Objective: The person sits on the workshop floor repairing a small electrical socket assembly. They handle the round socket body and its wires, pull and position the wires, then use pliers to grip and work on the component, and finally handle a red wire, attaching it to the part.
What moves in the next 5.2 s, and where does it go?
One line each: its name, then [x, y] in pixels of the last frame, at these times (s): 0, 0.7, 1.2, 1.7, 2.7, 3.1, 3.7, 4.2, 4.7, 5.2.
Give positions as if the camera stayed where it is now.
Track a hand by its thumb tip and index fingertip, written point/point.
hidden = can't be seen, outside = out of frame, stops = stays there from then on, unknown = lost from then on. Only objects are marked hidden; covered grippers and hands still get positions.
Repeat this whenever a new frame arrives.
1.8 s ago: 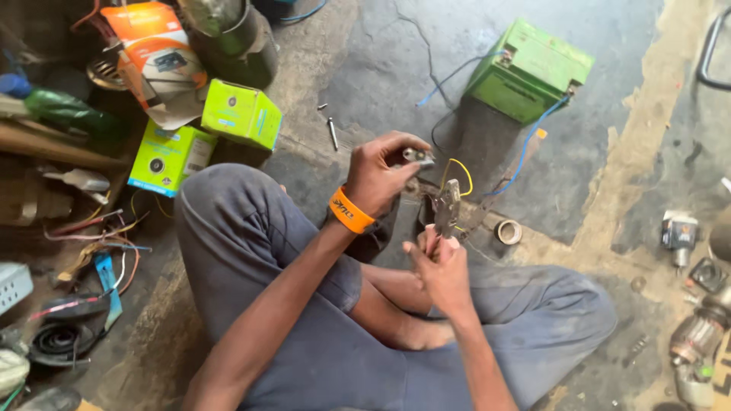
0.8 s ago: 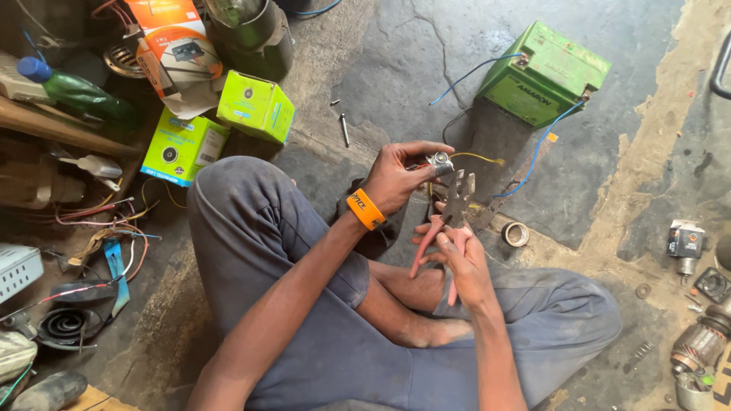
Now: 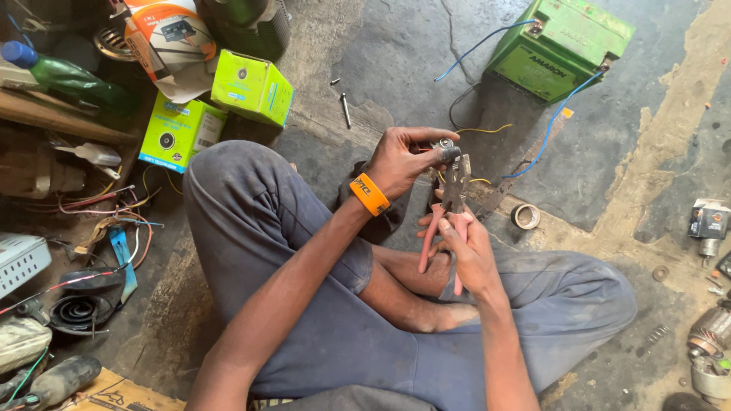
pink-handled pliers: [448, 215] [452, 218] [485, 192] [467, 197] [497, 190] [494, 196] [473, 198] [500, 189] [453, 200] [426, 213]
small round metal socket: [444, 147] [435, 133] [444, 148] [446, 160] [441, 143] [444, 145] [455, 157] [449, 160] [442, 150] [441, 157]
left hand: [446, 151]/[455, 137] [437, 136]/[444, 122] [438, 139]/[448, 142] [446, 148]/[448, 164] [436, 134]/[442, 150] [444, 142]/[453, 139] [449, 172]/[468, 150] [442, 175]/[463, 158] [436, 159]/[448, 142] [436, 163]/[447, 150]
right hand: [445, 222]/[438, 196] [462, 207]/[442, 201] [472, 205]/[483, 178] [468, 212]/[476, 174] [480, 203]/[481, 190] [476, 200]/[477, 197] [465, 211]/[480, 178] [484, 203]/[500, 176] [459, 213]/[461, 183] [424, 231]/[432, 209]

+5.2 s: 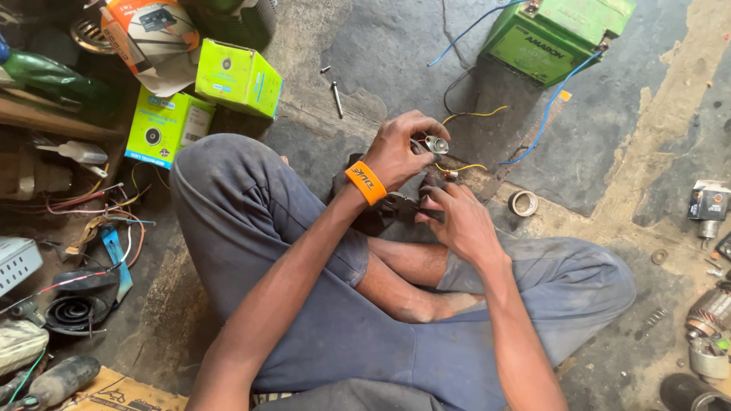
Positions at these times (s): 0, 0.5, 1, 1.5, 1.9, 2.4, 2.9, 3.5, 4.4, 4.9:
small round metal socket: [436, 145] [441, 155] [453, 170] [445, 165] hidden hidden hidden [386, 117] stops
left hand: [431, 151]/[442, 138] [438, 161]/[446, 146] [449, 178]/[455, 164] [446, 164]/[443, 153] [396, 134]/[399, 122] [412, 117]/[416, 105] [431, 106]/[432, 102] [448, 103]/[442, 99] [430, 111]/[436, 94] [425, 129]/[424, 117]
right hand: [421, 221]/[428, 198] [455, 184]/[453, 167] [449, 182]/[443, 172] [445, 187]/[433, 187] [498, 171]/[498, 163] [519, 171]/[519, 168] [503, 149]/[503, 148] [497, 157]/[498, 151] [481, 141]/[484, 136] unknown

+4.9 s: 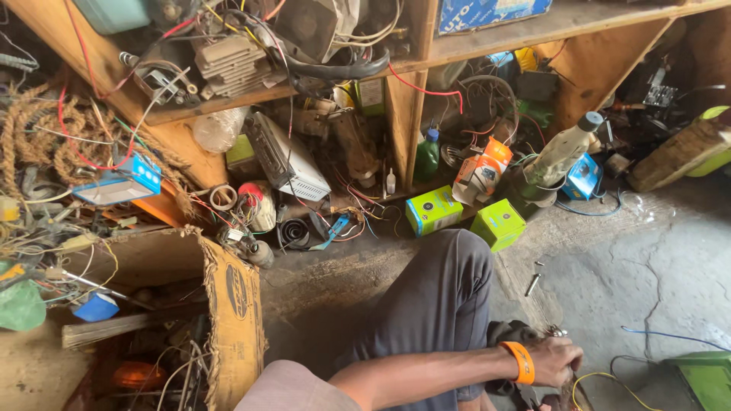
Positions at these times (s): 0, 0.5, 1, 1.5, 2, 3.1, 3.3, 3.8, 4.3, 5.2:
plain red wire: hidden hidden hidden hidden hidden [597, 247] [605, 288] [583, 332] [569, 340] [540, 310]
short green wire scrap: hidden hidden hidden hidden hidden hidden [576, 349] outside outside outside
left hand: [579, 372]/[585, 364] [587, 391]/[592, 378] [580, 260]/[578, 255] unknown

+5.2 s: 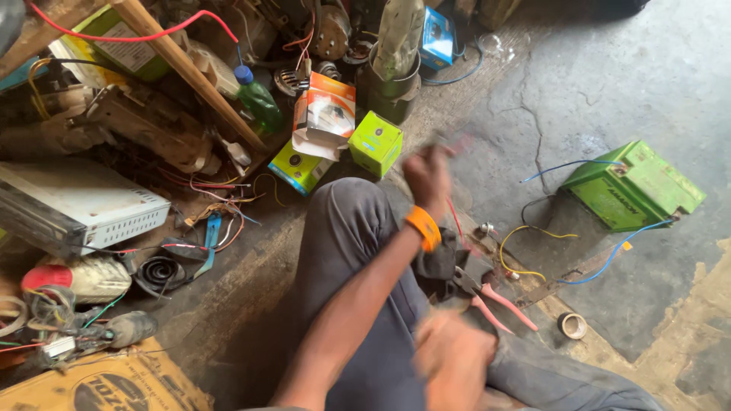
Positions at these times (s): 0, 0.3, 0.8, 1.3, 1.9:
plain red wire: [450, 205] [473, 220] [503, 167] [499, 158] [501, 158]
short green wire scrap: [501, 372] [486, 380] hidden hidden hidden
left hand: [439, 136]/[455, 153] [486, 152]/[495, 169] [485, 146]/[498, 165] [474, 129]/[488, 151] [483, 141]/[496, 165]
right hand: [438, 318]/[423, 334] [492, 369]/[481, 362] [575, 230]/[590, 194] [234, 92]/[222, 27] [206, 96]/[199, 75]

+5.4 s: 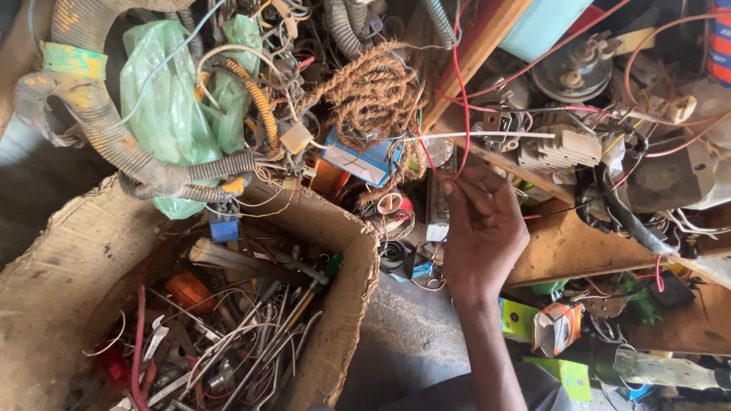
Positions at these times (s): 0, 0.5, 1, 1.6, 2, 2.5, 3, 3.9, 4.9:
red wire with ring terminal: [466, 114] [466, 121] [508, 399] outside outside outside outside outside outside
right hand: [449, 189]/[465, 171] [466, 195]/[475, 184] unknown

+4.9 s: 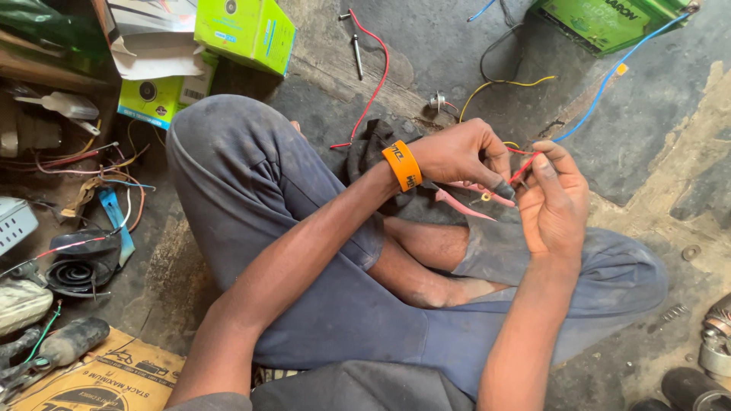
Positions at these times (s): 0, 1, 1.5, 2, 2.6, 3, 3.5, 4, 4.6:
pink-handled pliers: [457, 196] [457, 196] [449, 179] [505, 164] [480, 180] [460, 202] [456, 215] [480, 225] [480, 225]
red wire with ring terminal: [523, 158] [476, 121] [464, 82] [453, 117] [484, 134] [472, 135] [493, 135] [496, 92] [513, 125]
left hand: [502, 193]/[496, 193] [483, 96]/[488, 89] [457, 86]/[471, 74] [453, 64]/[456, 58] [465, 69]/[459, 87] [465, 74]/[463, 91] [484, 101]/[479, 120] [501, 132]/[510, 119] [499, 186]/[534, 161]
right hand: [541, 160]/[540, 147] [468, 202]/[481, 176] [448, 201]/[470, 174] [488, 179]/[470, 181] [469, 196]/[456, 168] [444, 209]/[435, 201] [430, 198]/[449, 230] [514, 159]/[493, 163] [556, 179]/[545, 170]

